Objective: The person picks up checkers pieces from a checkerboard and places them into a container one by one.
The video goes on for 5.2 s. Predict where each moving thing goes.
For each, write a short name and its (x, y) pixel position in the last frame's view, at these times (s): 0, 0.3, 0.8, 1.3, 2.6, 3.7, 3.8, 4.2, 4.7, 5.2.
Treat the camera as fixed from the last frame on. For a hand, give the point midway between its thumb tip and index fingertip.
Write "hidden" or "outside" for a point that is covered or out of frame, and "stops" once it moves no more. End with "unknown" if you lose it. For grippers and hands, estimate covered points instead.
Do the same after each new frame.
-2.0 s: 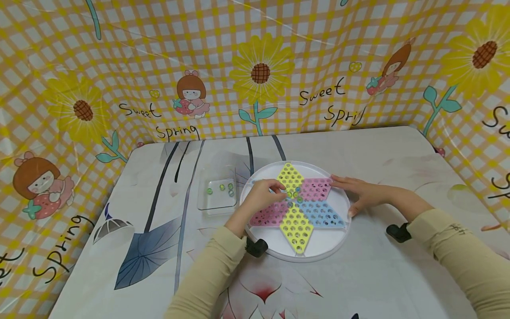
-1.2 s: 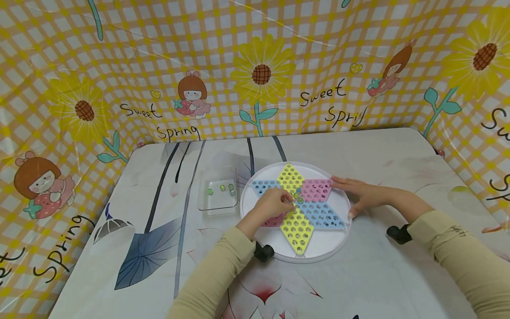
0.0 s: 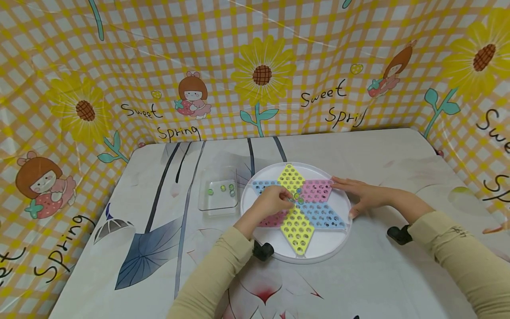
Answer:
blue glass marble: (293, 198) (292, 194) (289, 187) (282, 180) (242, 171) (214, 172) (213, 173) (213, 182) (212, 197) (212, 197)
left hand: (306, 202) (306, 198) (304, 188) (298, 182) (260, 173) (232, 176) (231, 177) (226, 177) (233, 176) (256, 176)

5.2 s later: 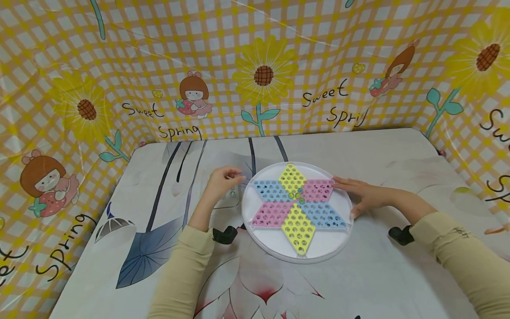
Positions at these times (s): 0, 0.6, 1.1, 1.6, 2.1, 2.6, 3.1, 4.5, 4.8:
yellow glass marble: (292, 195) (292, 195) (292, 195) (292, 195) (292, 195) (292, 194) (291, 189) (269, 174) (258, 169)
left hand: (257, 175) (287, 181) (303, 189) (306, 196) (305, 196) (305, 196) (305, 192) (285, 175) (274, 170)

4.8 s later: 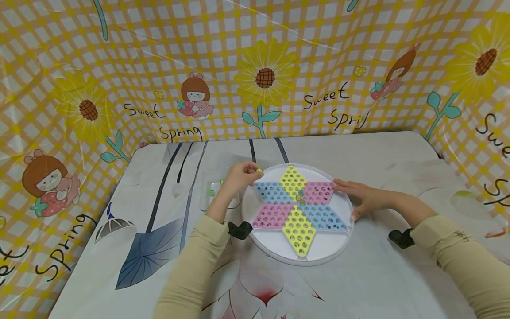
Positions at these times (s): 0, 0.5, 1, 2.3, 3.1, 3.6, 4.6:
yellow glass marble: (259, 171) (245, 166) (227, 166) hidden hidden hidden hidden
left hand: (275, 172) (261, 166) (244, 167) (241, 171) (306, 190) (313, 197) (312, 198)

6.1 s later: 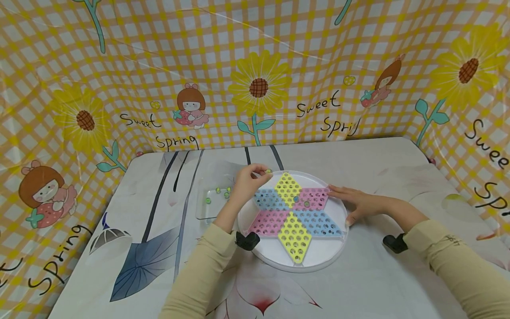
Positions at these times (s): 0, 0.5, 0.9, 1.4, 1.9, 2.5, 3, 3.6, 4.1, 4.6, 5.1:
yellow-green glass marble: (269, 172) (252, 165) (241, 164) (228, 167) (214, 173) (206, 180) (210, 192) stops
left hand: (283, 173) (268, 167) (257, 164) (244, 168) (229, 173) (221, 181) (225, 176) (262, 176) (292, 183) (306, 192) (309, 197)

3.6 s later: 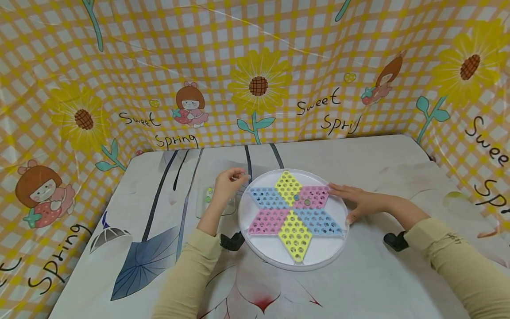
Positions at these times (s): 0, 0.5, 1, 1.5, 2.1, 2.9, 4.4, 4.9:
blue glass marble: (296, 198) (296, 198) (296, 198) (296, 198) (296, 197) (296, 197) (274, 187) (260, 183)
left hand: (262, 174) (293, 182) (306, 190) (310, 196) (310, 198) (310, 198) (289, 187) (275, 184)

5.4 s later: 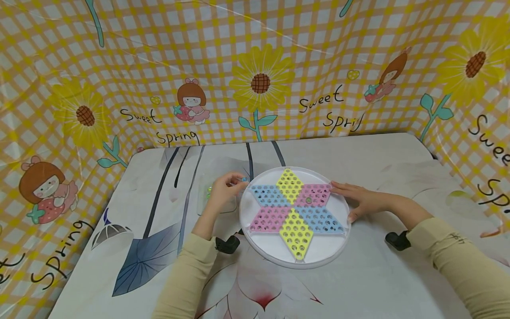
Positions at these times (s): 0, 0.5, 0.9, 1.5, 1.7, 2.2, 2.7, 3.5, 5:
blue glass marble: (245, 179) (232, 179) (221, 181) (214, 182) (226, 195) stops
left hand: (260, 181) (246, 180) (237, 181) (231, 183) (231, 182) (247, 179) (277, 178) (312, 190) (322, 201)

